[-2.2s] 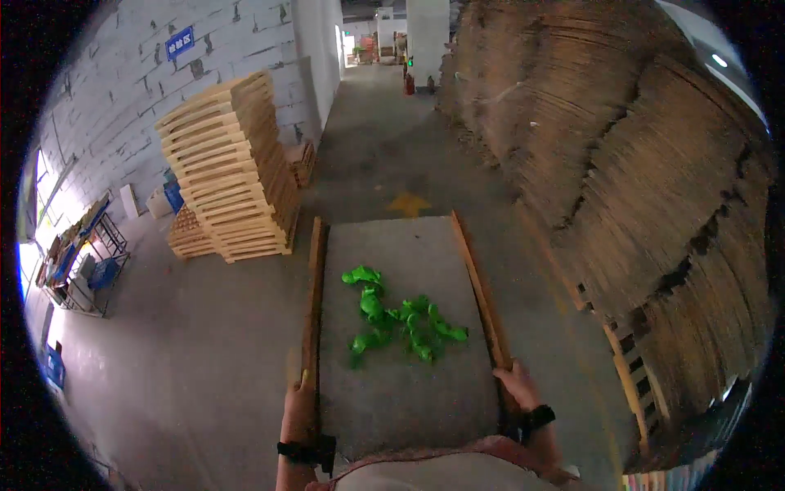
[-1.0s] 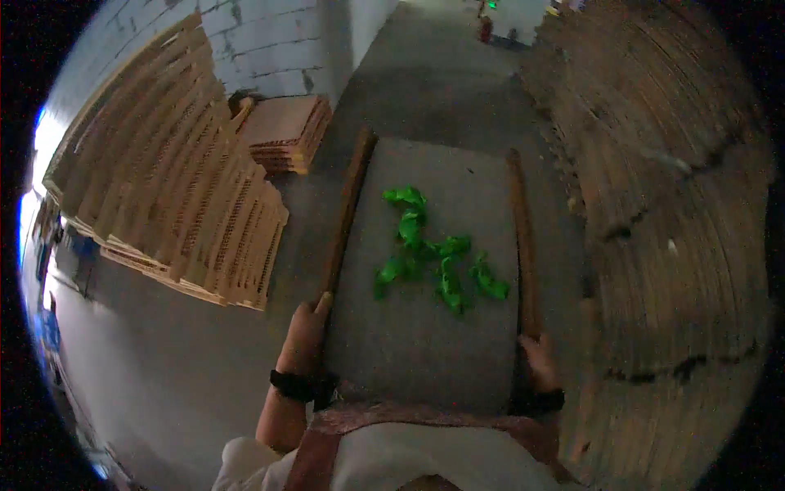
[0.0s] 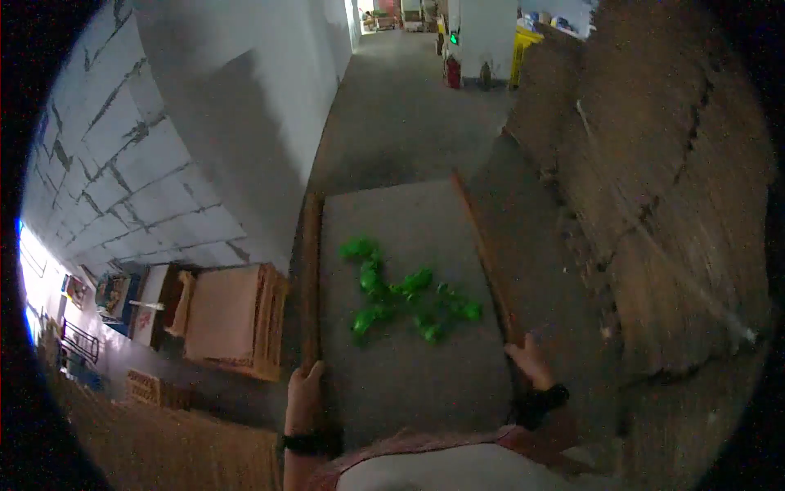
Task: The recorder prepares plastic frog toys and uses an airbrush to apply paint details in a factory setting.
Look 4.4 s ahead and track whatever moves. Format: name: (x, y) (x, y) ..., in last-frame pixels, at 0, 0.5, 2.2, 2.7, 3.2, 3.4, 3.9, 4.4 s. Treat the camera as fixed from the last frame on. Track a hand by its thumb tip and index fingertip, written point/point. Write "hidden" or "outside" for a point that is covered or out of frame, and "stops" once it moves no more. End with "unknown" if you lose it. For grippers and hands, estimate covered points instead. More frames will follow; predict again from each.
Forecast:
wooden-railed tray: (407, 304) (406, 174) (391, 56) (401, 49) (396, 42) (397, 38) (394, 36) (391, 33)
bunch of green plastic frogs: (378, 273) (391, 155) (386, 53) (396, 46) (392, 40) (393, 36) (391, 34) (388, 32)
bunch of green plastic frogs: (429, 319) (414, 185) (396, 58) (403, 51) (399, 44) (399, 39) (398, 36) (393, 34)
left hand: (320, 362)/(324, 369) (340, 203)/(335, 210) (370, 64)/(366, 68) (381, 53)/(378, 57) (381, 46)/(377, 49) (383, 40)/(379, 43) stops
right hand: (506, 346)/(518, 338) (469, 214)/(476, 218) (414, 60)/(415, 62) (419, 54)/(420, 55) (413, 44)/(415, 46) (413, 41)/(415, 43) (410, 39)/(412, 40) (404, 35)/(406, 36)

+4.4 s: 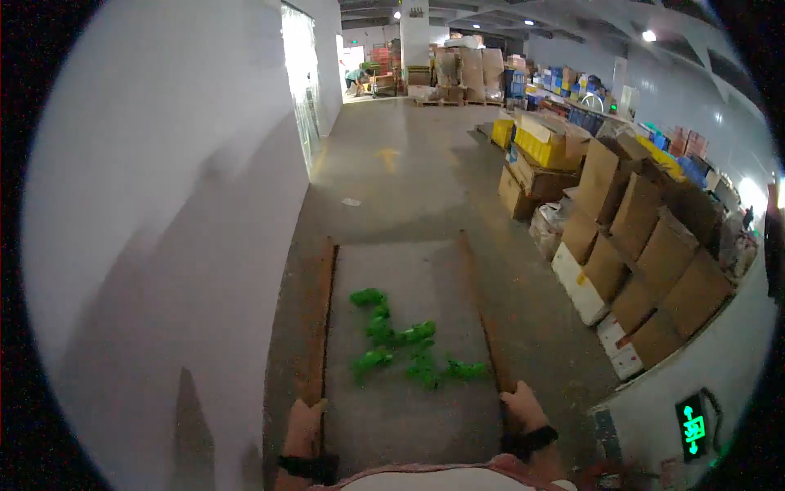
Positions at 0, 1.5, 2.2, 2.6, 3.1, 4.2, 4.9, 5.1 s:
wooden-railed tray: (408, 350) (378, 140) (375, 121) (362, 113) (345, 106) (289, 110) (260, 115) (257, 114)
bunch of green plastic frogs: (384, 323) (370, 134) (370, 117) (355, 110) (341, 103) (283, 110) (254, 115) (252, 114)
bunch of green plastic frogs: (423, 368) (385, 144) (380, 125) (368, 115) (353, 107) (295, 111) (265, 115) (262, 115)
left hand: (324, 403)/(310, 403) (349, 153)/(345, 159) (351, 129)/(349, 133) (345, 123)/(343, 127) (333, 114)/(331, 118) (286, 115)/(285, 118) (256, 120)/(255, 122) (250, 119)/(249, 122)
right hand: (502, 395)/(509, 387) (414, 148)/(419, 151) (403, 128)/(408, 130) (390, 114)/(393, 115) (371, 107)/(374, 108) (309, 108)/(309, 109) (277, 112)/(277, 113) (274, 112)/(274, 113)

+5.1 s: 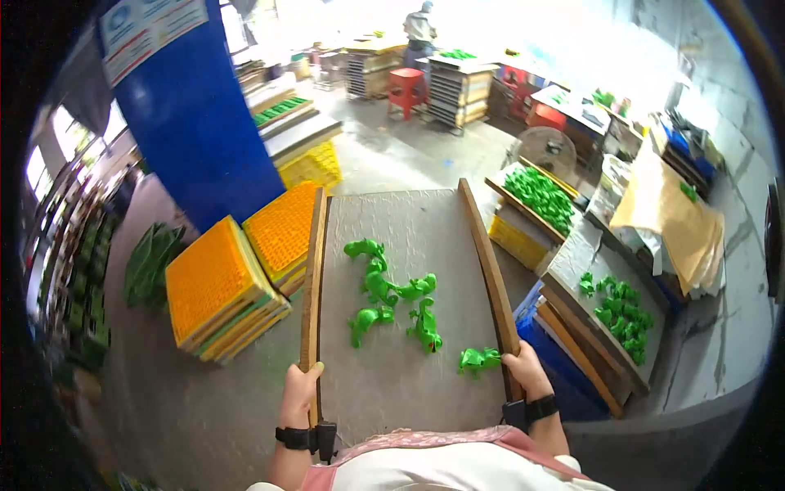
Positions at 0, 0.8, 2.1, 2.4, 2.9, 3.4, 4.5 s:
wooden-railed tray: (407, 304) (421, 148) (487, 101) (492, 104) (495, 110) (504, 124) (537, 145)
bunch of green plastic frogs: (383, 277) (412, 130) (485, 91) (495, 97) (498, 96) (511, 112) (548, 141)
bunch of green plastic frogs: (426, 334) (432, 160) (484, 108) (492, 111) (490, 110) (498, 124) (526, 150)
left hand: (321, 368)/(316, 370) (362, 167)/(358, 170) (444, 95)/(443, 97) (455, 99)/(452, 102) (456, 96)/(457, 98) (468, 106)/(467, 107) (505, 124)/(501, 125)
right hand: (504, 354)/(504, 349) (477, 180)/(483, 183) (502, 123)/(508, 130) (506, 126)/(510, 131) (502, 123)/(507, 133) (502, 137)/(506, 148) (515, 173)/(517, 181)

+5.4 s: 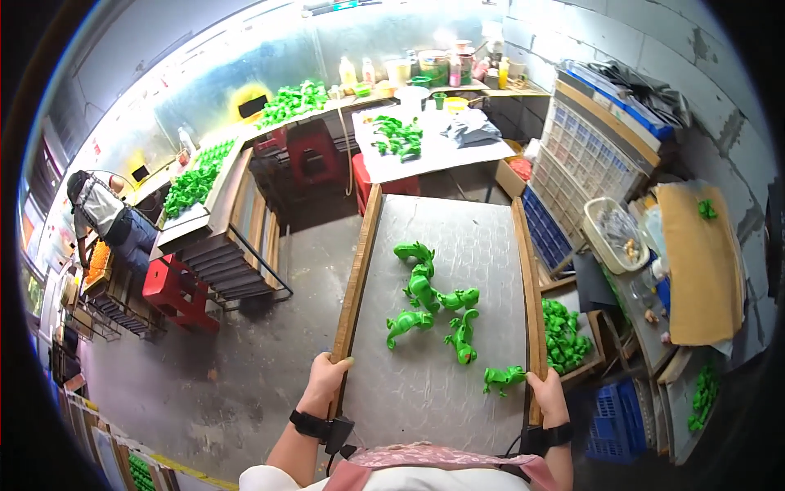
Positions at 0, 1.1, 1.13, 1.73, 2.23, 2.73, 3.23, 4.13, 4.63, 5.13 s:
wooden-railed tray: (439, 313) (413, 333) (420, 335) (379, 347) (279, 441) outside outside outside stops
bunch of green plastic frogs: (426, 282) (403, 303) (406, 303) (349, 335) (248, 462) outside outside outside stops
bunch of green plastic frogs: (461, 344) (422, 357) (423, 358) (407, 355) (298, 445) (237, 490) outside outside stops
left hand: (353, 360)/(346, 362) (330, 358)/(332, 355) (332, 360)/(335, 357) (355, 423)/(347, 426) outside outside outside outside stops
right hand: (529, 373)/(533, 368) (476, 388)/(483, 386) (478, 390)/(485, 387) (480, 331)/(479, 327) (336, 387)/(335, 382) (235, 437)/(235, 431) (180, 461)/(180, 457) outside stops

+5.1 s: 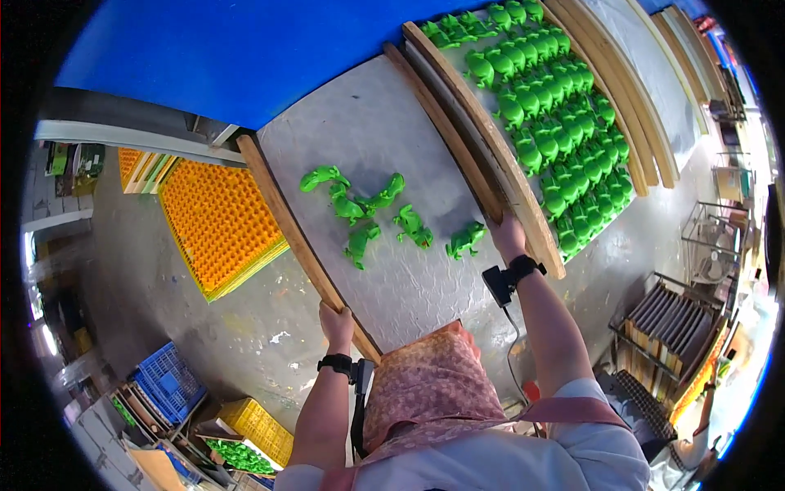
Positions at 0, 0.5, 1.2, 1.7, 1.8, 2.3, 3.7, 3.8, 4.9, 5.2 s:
bunch of green plastic frogs: (351, 198) (351, 200) (351, 200) (351, 200) (351, 200) (352, 197) (367, 199) (370, 201) (438, 411) outside
bunch of green plastic frogs: (415, 232) (414, 231) (414, 231) (414, 231) (414, 231) (410, 227) (348, 259) (347, 255) (392, 387) (392, 479)
left hand: (345, 307)/(330, 301) (314, 310)/(293, 303) (305, 276)/(291, 252) (344, 213)/(359, 177) (343, 216)/(355, 177) (350, 222)/(357, 198) (375, 202)/(382, 197) (374, 207)/(382, 200) (424, 341)/(428, 348) (427, 484)/(421, 481)
right hand: (488, 218)/(502, 209) (455, 341)/(458, 335) (461, 383)/(461, 376) (435, 257)/(459, 239) (426, 241)/(455, 222) (403, 229)/(429, 208) (352, 255)/(364, 240) (352, 251)/(359, 238) (407, 370)/(392, 358) (392, 470)/(391, 458)

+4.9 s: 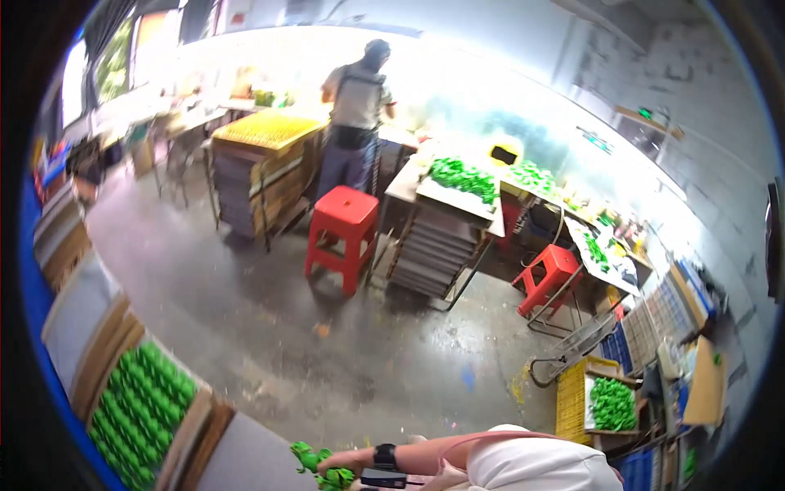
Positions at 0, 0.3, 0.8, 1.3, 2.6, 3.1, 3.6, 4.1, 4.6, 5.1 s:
bunch of green plastic frogs: (307, 458) (402, 405) (540, 311) (564, 234) (551, 208) (563, 222) (569, 224) (578, 234) (574, 224) (535, 195)
bunch of green plastic frogs: (336, 477) (444, 396) (557, 346) (584, 299) (569, 238) (573, 254) (579, 256) (588, 264) (586, 255) (557, 229)
left hand: outside/(282, 480) (389, 405)/(398, 403) (521, 306)/(529, 310) (554, 230)/(558, 237) (546, 201)/(549, 207) (560, 215)/(561, 221) (567, 216)/(569, 223) (574, 225)/(575, 233) (570, 218)/(571, 225) (526, 193)/(526, 196)
right hand: (320, 473)/(322, 485) (437, 401)/(426, 411) (557, 347)/(548, 347) (586, 303)/(579, 301) (567, 240)/(562, 240) (571, 256)/(568, 256) (576, 257)/(573, 256) (585, 265)/(583, 265) (583, 257)/(578, 255) (558, 230)/(552, 231)

